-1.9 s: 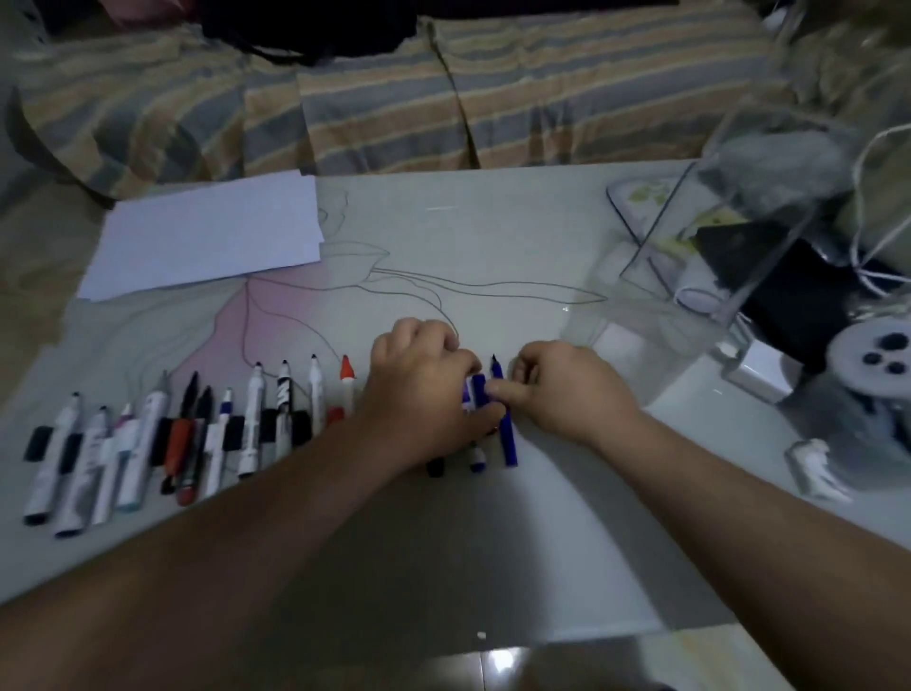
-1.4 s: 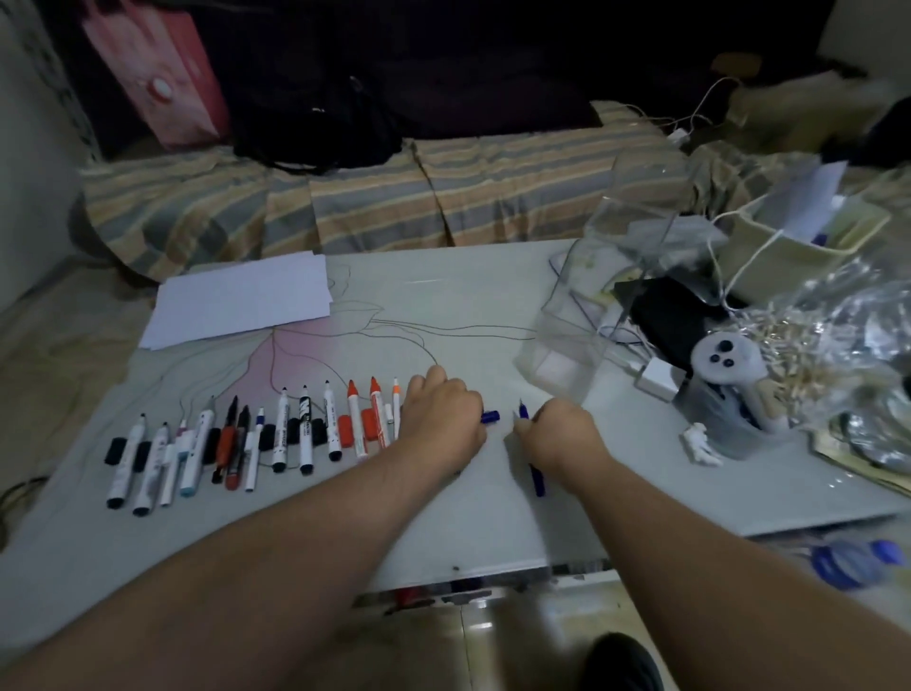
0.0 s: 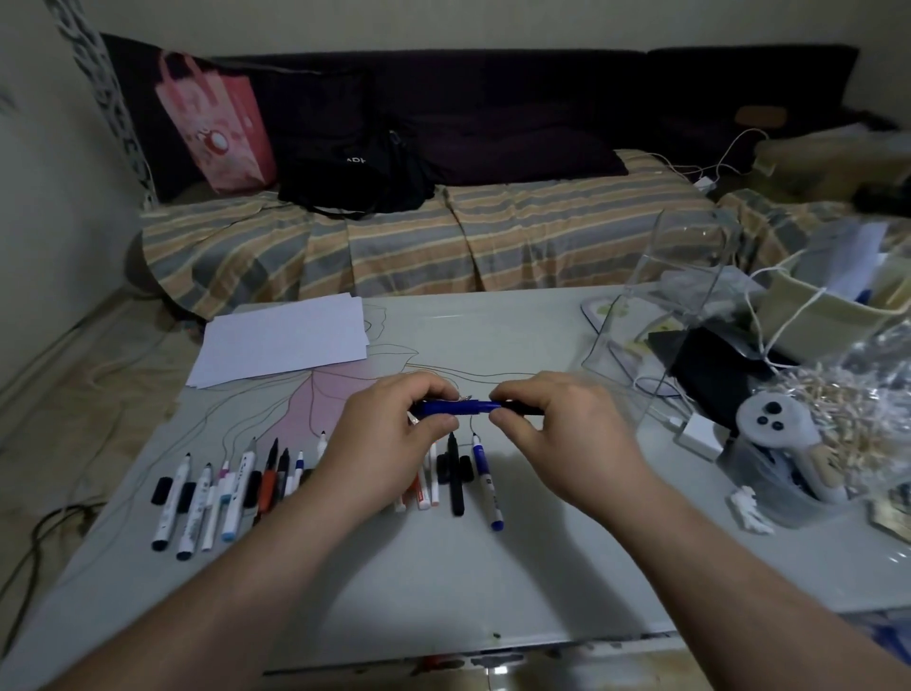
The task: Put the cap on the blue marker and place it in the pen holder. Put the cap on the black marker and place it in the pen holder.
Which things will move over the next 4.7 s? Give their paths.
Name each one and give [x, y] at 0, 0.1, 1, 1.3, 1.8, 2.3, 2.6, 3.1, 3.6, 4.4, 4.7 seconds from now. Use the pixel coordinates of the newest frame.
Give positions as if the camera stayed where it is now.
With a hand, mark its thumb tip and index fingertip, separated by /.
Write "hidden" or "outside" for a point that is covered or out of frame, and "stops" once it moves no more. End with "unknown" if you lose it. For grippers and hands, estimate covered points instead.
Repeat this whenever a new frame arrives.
slim blue marker: [495, 407] [492, 408] [683, 340] [655, 382] [636, 393] [613, 407] stops
blue cap: [438, 407] [447, 407] [712, 293] [661, 347] [634, 360] [606, 372] stops
white marker with blue band: [485, 480] [485, 480] [485, 480] [485, 480] [485, 480] [523, 456] [532, 418] [516, 400] [509, 409] [555, 383] [657, 370]
black cap: [465, 469] [465, 469] [465, 469] [465, 469] [471, 466] [458, 441] [456, 411] [444, 399] [467, 405] [525, 365] [670, 324]
left hand: [451, 413]/[460, 399] [460, 405]/[470, 399] [488, 441]/[500, 428] [451, 434]/[470, 431] [476, 467]/[470, 452] [461, 453]/[468, 424] [458, 421]/[466, 399] [434, 410]/[459, 385] [461, 404]/[480, 382] [505, 415]/[496, 425] [498, 487]/[491, 488]
right hand: [494, 404]/[493, 403] [485, 407]/[487, 409] [674, 330]/[693, 285] [641, 375]/[644, 329] [567, 409]/[544, 391] [534, 483]/[533, 472] [545, 442]/[527, 421] [514, 399]/[516, 402] [502, 410]/[507, 408] [536, 390]/[539, 390] [654, 347]/[676, 303]

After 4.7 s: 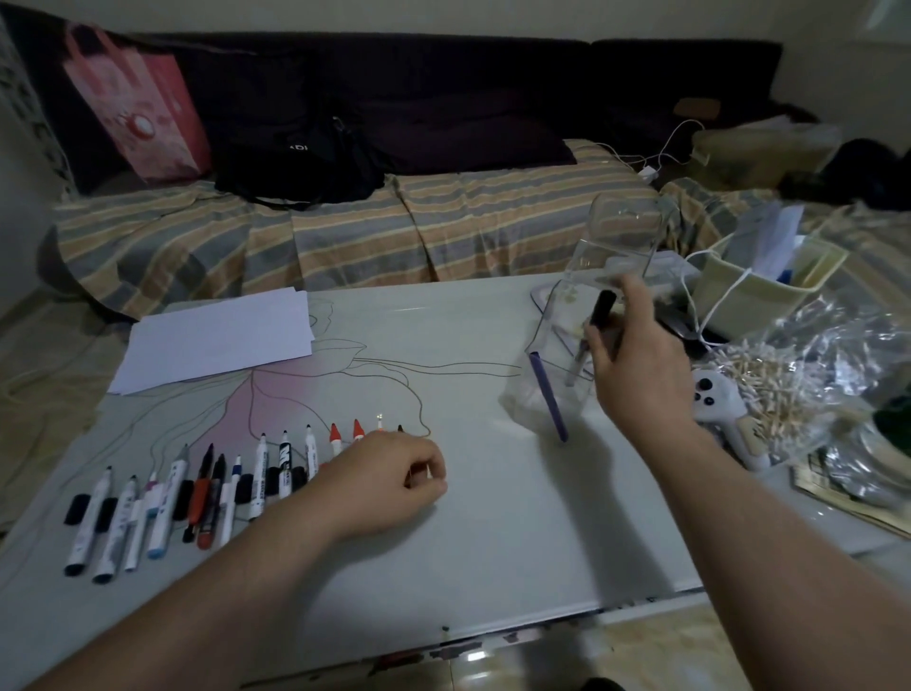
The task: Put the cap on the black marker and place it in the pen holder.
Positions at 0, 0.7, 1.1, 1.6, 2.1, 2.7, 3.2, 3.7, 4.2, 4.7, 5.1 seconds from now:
white marker with blue band: [584, 352] [544, 381] stops
black cap: [604, 306] [553, 340] stops
slim black marker: [400, 429] [400, 429] [395, 449] [471, 425] [461, 395] [442, 410] [423, 410] [467, 380] [566, 394] [551, 397] [539, 400]
slim black cap: [388, 464] [388, 464] [388, 458] [429, 467] [405, 411] [412, 412] [409, 402] [458, 350] [559, 348] [547, 359] [539, 366]
left hand: [441, 479]/[436, 480] [336, 433]/[362, 427] [398, 455]/[386, 440] [421, 474]/[433, 465] [417, 425]/[414, 410] [416, 418]/[431, 400] [408, 403]/[413, 411] [430, 370]/[417, 346] [460, 473]/[472, 472] [405, 456]/[420, 458] [343, 437]/[356, 426]
right hand: [590, 330]/[608, 286] [462, 425]/[442, 412] [421, 482]/[429, 483] [498, 454]/[495, 429] [459, 387]/[465, 397] [436, 407]/[441, 402] [426, 413]/[433, 414] [465, 390]/[458, 339] [575, 351]/[560, 332] [534, 357]/[522, 326] [391, 485]/[375, 478]

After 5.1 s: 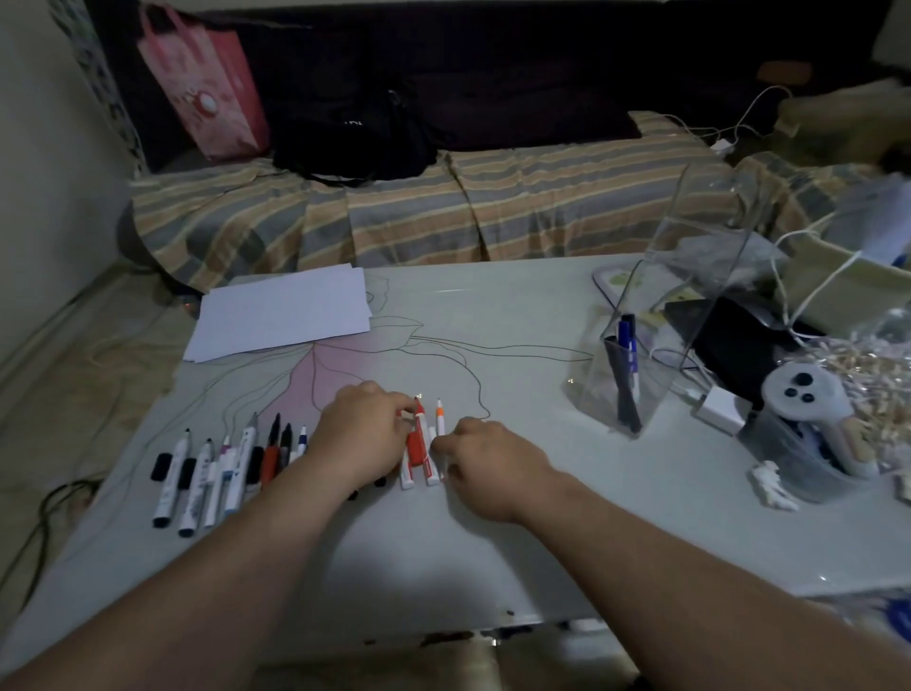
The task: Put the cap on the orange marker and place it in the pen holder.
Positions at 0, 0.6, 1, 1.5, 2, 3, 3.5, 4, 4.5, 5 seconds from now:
white marker with orange band: [440, 425] [489, 427] [520, 430] [543, 430] [540, 376] [504, 386] [556, 344] [678, 326] [635, 383] [635, 383]
white cap: [431, 436] [450, 444] [462, 449] [476, 453] [476, 386] [485, 384] [529, 332] [681, 299] [626, 353] [626, 353]
left hand: [406, 414]/[417, 404] [445, 440]/[445, 427] [479, 459]/[468, 440] [466, 445]/[476, 433] [478, 400]/[482, 387] [491, 383]/[474, 399] [529, 363]/[531, 387] [539, 492]/[538, 493] [496, 463]/[501, 469] [409, 422]/[411, 415]
right hand: [454, 466]/[436, 457] [498, 447]/[508, 442] [542, 452]/[544, 431] [548, 446]/[556, 448] [529, 375]/[523, 388] [496, 383]/[510, 390] [545, 341]/[540, 349] [664, 328]/[671, 285] [665, 331]/[641, 309] [441, 483]/[438, 458]

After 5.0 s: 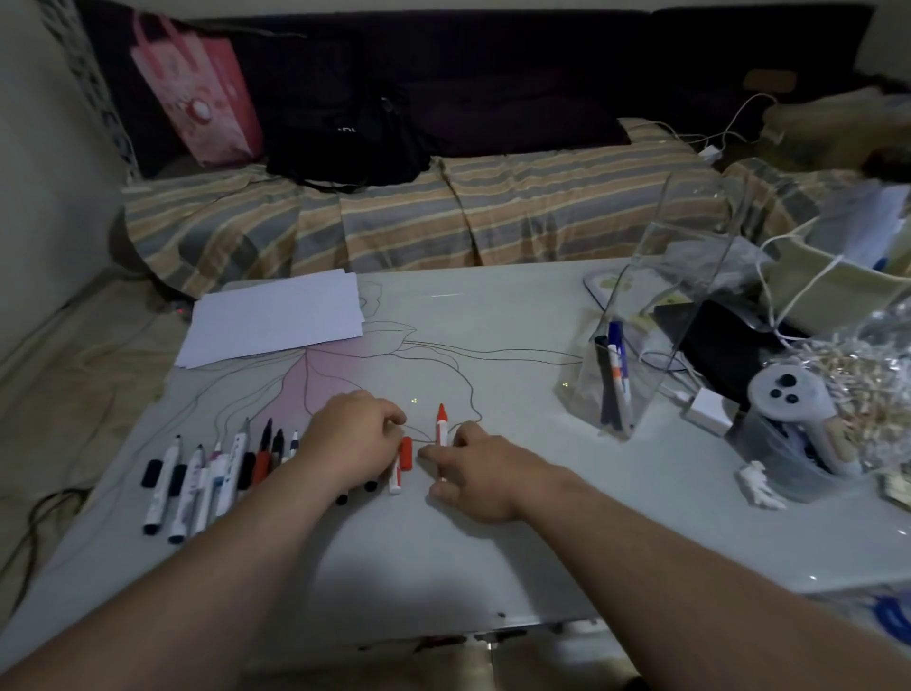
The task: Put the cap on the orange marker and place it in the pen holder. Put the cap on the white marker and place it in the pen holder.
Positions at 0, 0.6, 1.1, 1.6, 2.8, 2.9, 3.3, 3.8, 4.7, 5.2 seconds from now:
white marker with red tip: [441, 430] [508, 420] [516, 381] [496, 391] [671, 303] [670, 321] [630, 392] [622, 393] stops
red cap: [406, 453] [441, 444] [437, 390] [464, 396] [717, 254] [703, 275] [626, 351] stops
white marker with red tip: [396, 474] [396, 474] [396, 474] [396, 474] [396, 474] [396, 474] [396, 474] [396, 474] [486, 423] [479, 385]
red cap: [382, 457] [382, 457] [382, 457] [382, 457] [382, 457] [382, 457] [382, 457] [382, 457] [408, 464] [416, 397]
left hand: [400, 426]/[403, 419] [440, 454]/[451, 430] [440, 401]/[447, 379] [471, 398]/[484, 387] [512, 437]/[531, 414] [522, 444]/[540, 427] [531, 457]/[550, 452] [345, 421]/[385, 410] [414, 468]/[424, 436] [428, 414]/[427, 393]
right hand: [433, 487]/[430, 462] [519, 447]/[522, 427] [505, 377]/[502, 379] [483, 392]/[485, 386] [688, 275]/[722, 229] [683, 293]/[705, 248] [638, 354]/[621, 325] [464, 437]/[445, 417] [488, 453]/[502, 427] [476, 380]/[491, 401]

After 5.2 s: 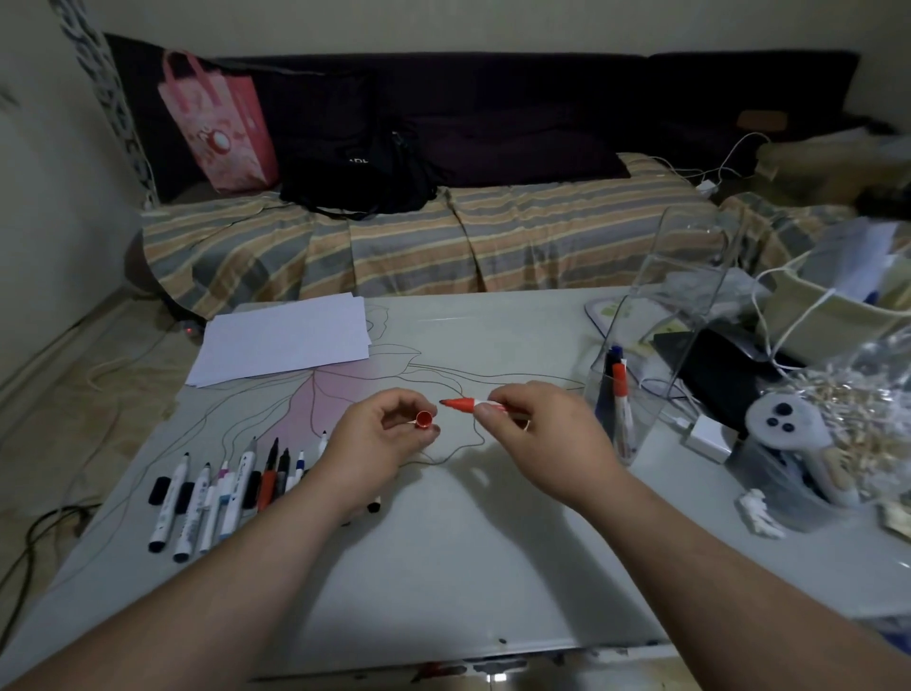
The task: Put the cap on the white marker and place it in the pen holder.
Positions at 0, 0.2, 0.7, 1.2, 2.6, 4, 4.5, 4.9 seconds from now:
white marker with red tip: [484, 409] [485, 415] [464, 414] [544, 394] [614, 416] stops
red cap: [423, 419] [428, 416] [451, 409] [525, 366] [626, 366] stops
white marker with black tip: [375, 464] [375, 464] [375, 464] [375, 464] [375, 464] [496, 402] [481, 421] [475, 429]
black cap: [359, 478] [359, 478] [359, 478] [359, 478] [359, 478] [434, 413] [451, 421] [462, 421]
left hand: [434, 436]/[433, 415] [435, 430]/[442, 408] [450, 407]/[456, 420] [507, 413]/[499, 372] [347, 464]/[355, 450] [432, 417]/[443, 409] [453, 424]/[463, 420] [462, 423]/[460, 430]
right hand: [481, 403]/[496, 425] [478, 410]/[491, 421] [460, 420]/[473, 421] [525, 393]/[521, 336] [371, 525]/[369, 487] [497, 401]/[504, 393] [479, 423]/[493, 421] [471, 434]/[478, 429]

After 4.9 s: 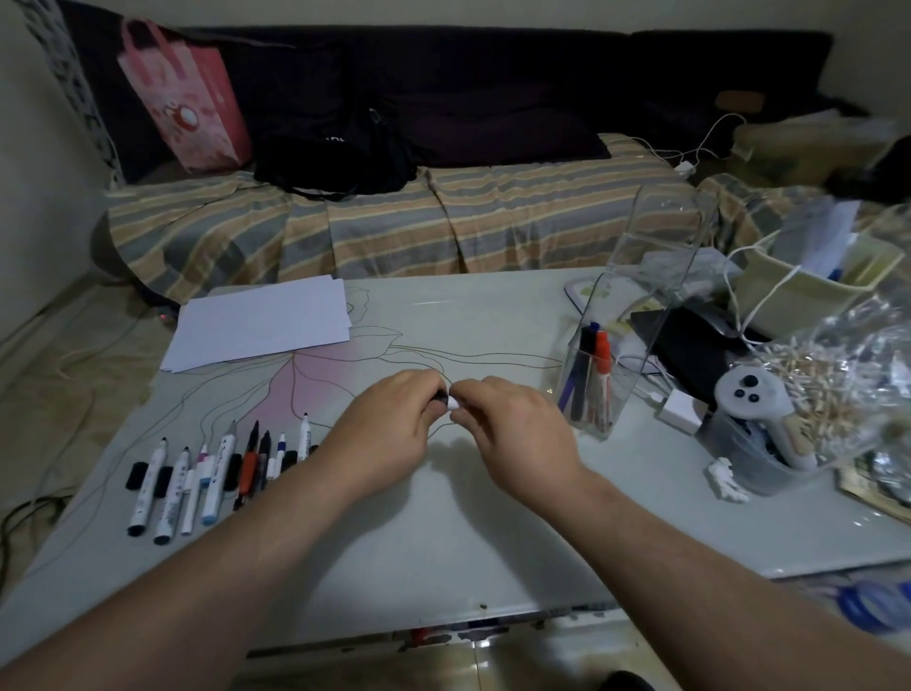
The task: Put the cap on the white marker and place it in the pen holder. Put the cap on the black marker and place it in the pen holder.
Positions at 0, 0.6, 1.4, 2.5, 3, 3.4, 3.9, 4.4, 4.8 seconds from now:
white marker with black tip: [454, 403] [652, 312] hidden [599, 400] stops
black cap: [441, 396] [683, 271] hidden hidden hidden hidden hidden hidden hidden
black and white patterned marker: [334, 453] [334, 453] [334, 453] [419, 419] [434, 399] [434, 403] [427, 401] [500, 397] [650, 325]
black cap: [318, 458] [318, 458] [318, 458] [336, 438] [374, 407] [397, 405] [414, 399] [482, 343] [670, 285]
left hand: [442, 399]/[440, 406] [506, 441]/[514, 436] [429, 454]/[463, 456] [345, 445]/[356, 416] [388, 418]/[389, 399] [410, 413]/[414, 394] [408, 392]/[405, 405] [482, 359]/[480, 366] [548, 442]/[552, 431]
right hand: [451, 410]/[458, 405] [664, 298]/[703, 239] [573, 355]/[557, 331] [458, 444]/[443, 409] [442, 394]/[452, 405] [436, 401]/[448, 402] [434, 410]/[441, 404] [488, 380]/[482, 377] [646, 319]/[661, 267]

